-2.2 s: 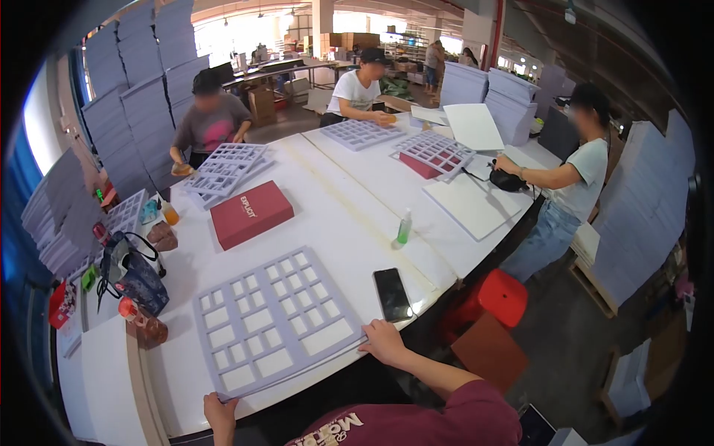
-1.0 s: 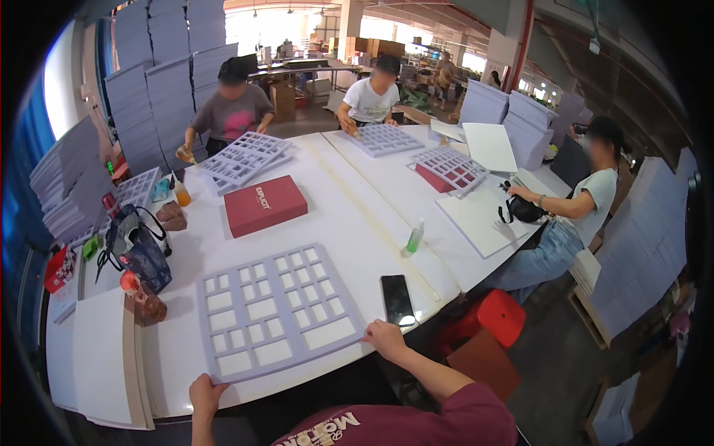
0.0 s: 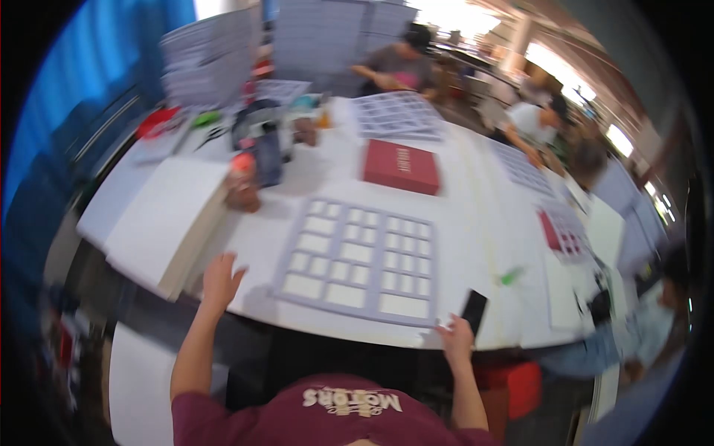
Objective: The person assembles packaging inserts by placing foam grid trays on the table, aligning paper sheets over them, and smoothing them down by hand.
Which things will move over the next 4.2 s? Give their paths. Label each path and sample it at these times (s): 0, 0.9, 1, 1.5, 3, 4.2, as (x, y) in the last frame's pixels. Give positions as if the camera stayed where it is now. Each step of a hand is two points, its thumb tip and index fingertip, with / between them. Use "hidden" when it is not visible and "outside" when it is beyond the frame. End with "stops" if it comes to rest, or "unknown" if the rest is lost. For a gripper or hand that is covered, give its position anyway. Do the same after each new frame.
large white paper sheet: (165, 221) (161, 205) (156, 206) (165, 227) (374, 244) (365, 249)
left hand: (243, 272)/(233, 258) (160, 256)/(158, 252) (151, 258)/(146, 258) (143, 289)/(148, 291) (283, 256)/(286, 249) (283, 260)/(282, 250)
right hand: (441, 329)/(452, 318) (435, 311)/(435, 307) (435, 312)/(434, 309) (422, 308)/(422, 306) (435, 310)/(441, 299) (422, 322)/(435, 302)

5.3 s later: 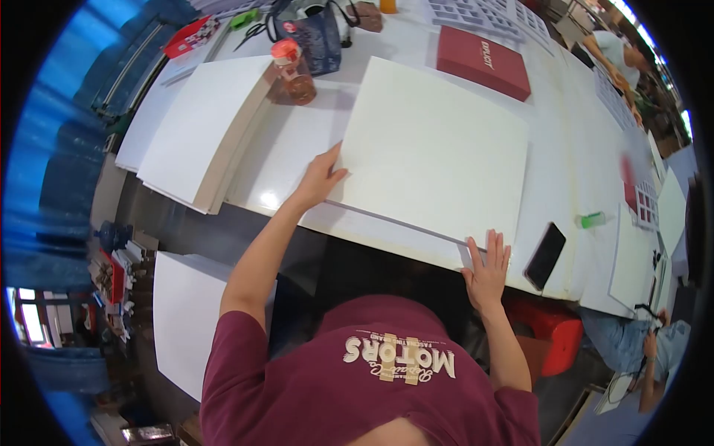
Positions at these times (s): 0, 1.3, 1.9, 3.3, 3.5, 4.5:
large white paper sheet: (435, 151) (441, 162) stops
left hand: (344, 172)/(346, 143) (342, 172)/(342, 146) (341, 173)/(349, 148) (403, 109)/(396, 87) (405, 108)/(400, 86) (367, 214)/(358, 180)

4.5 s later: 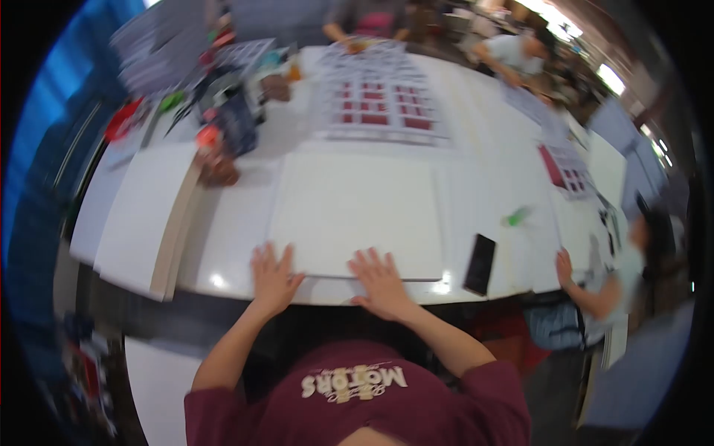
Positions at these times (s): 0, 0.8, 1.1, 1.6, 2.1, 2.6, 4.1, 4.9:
lavender foam grid tray: (382, 109) (382, 109) (382, 109) (382, 109) (382, 107) (380, 108) (355, 215) (355, 212)
left hand: (301, 276)/(287, 248) (450, 430)/(475, 408) (439, 407)/(462, 388) (262, 205)/(261, 191) (259, 224)/(254, 209) (259, 222)/(255, 209) (249, 246)/(245, 236) (278, 277)/(261, 271)

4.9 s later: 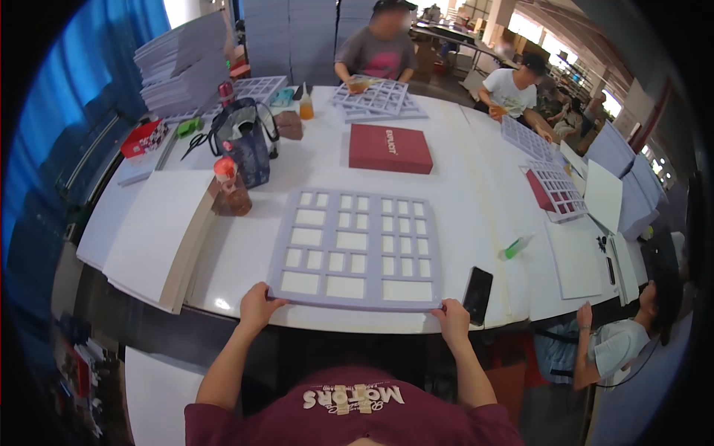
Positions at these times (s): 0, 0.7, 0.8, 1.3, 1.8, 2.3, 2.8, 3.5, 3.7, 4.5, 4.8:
large white paper sheet: (156, 234) (156, 234) (156, 234) (156, 234) (156, 234) (156, 234) (155, 228) (155, 229) (148, 222) (150, 244) (141, 239)
left hand: (285, 302)/(268, 296) (277, 302)/(263, 298) (278, 301)/(264, 298) (278, 302)/(265, 297) (279, 302)/(267, 298) (168, 269)/(157, 265) (157, 269)/(156, 274) (164, 275)/(159, 279) (130, 261)/(131, 263) (140, 312)/(140, 308) (119, 310)/(124, 306)
right hand: (433, 311)/(443, 306) (434, 311)/(443, 311) (435, 311)/(443, 311) (431, 312)/(443, 310) (432, 312)/(442, 310) (446, 301)/(452, 293) (435, 303)/(438, 299) (422, 304)/(422, 301) (420, 305)/(421, 304) (408, 304)/(409, 301) (423, 303)/(424, 300)

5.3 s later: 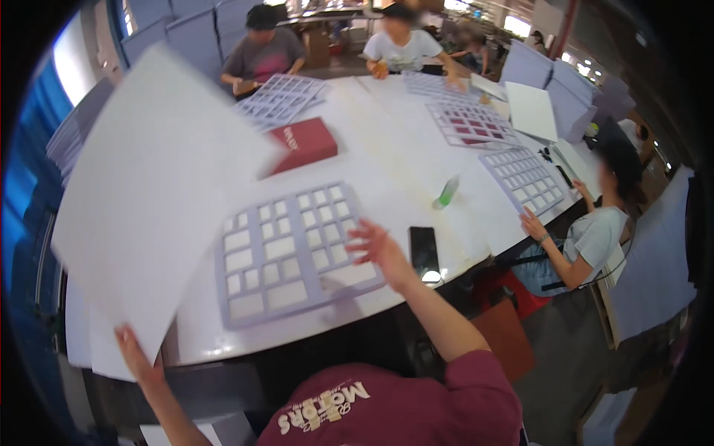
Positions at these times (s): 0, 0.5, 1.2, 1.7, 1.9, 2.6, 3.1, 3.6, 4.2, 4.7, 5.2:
large white paper sheet: (156, 201) (283, 234) (287, 243) (288, 245) (285, 244) (281, 246) (279, 253) (282, 254) (293, 253) stops
left hand: (125, 327)/(119, 322) (208, 282)/(208, 273) (212, 286)/(213, 279) (213, 285)/(213, 277) (213, 285)/(212, 277) (219, 288)/(216, 279) (219, 291)/(215, 276) (221, 294)/(215, 278) stops
right hand: (381, 230)/(360, 219) (384, 255)/(382, 245) (380, 269)/(379, 256) (381, 270)/(380, 256) (379, 270)/(380, 256) (352, 319)/(339, 290) (354, 318)/(339, 290) (352, 317)/(337, 290) (349, 311)/(346, 280) (343, 237)/(353, 218) (327, 203)/(339, 186)

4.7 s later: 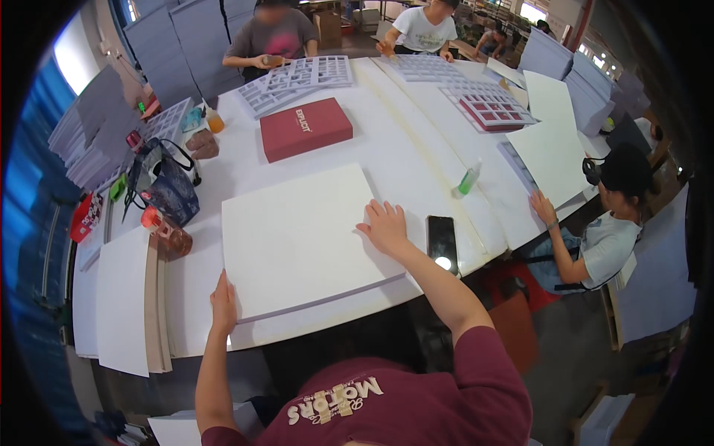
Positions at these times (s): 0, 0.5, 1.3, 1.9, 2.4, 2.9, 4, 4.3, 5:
lavender foam grid tray: (309, 75) (309, 75) (309, 75) (309, 75) (309, 75) (309, 75) (306, 127) (292, 202) (294, 238)
left hand: (230, 286)/(224, 272) (231, 289)/(225, 272) (228, 288)/(224, 270) (229, 288)/(225, 271) (231, 288)/(226, 271) (218, 281)/(215, 270) (212, 281)/(208, 276) (214, 283)/(211, 278) (217, 305)/(212, 297)
right hand: (359, 226)/(370, 206) (342, 189)/(355, 171) (227, 225)/(227, 203) (225, 268)/(221, 241) (304, 293)/(295, 264) (373, 230)/(385, 205) (317, 143)/(312, 141) (332, 243)/(317, 237) (361, 284)/(365, 247)

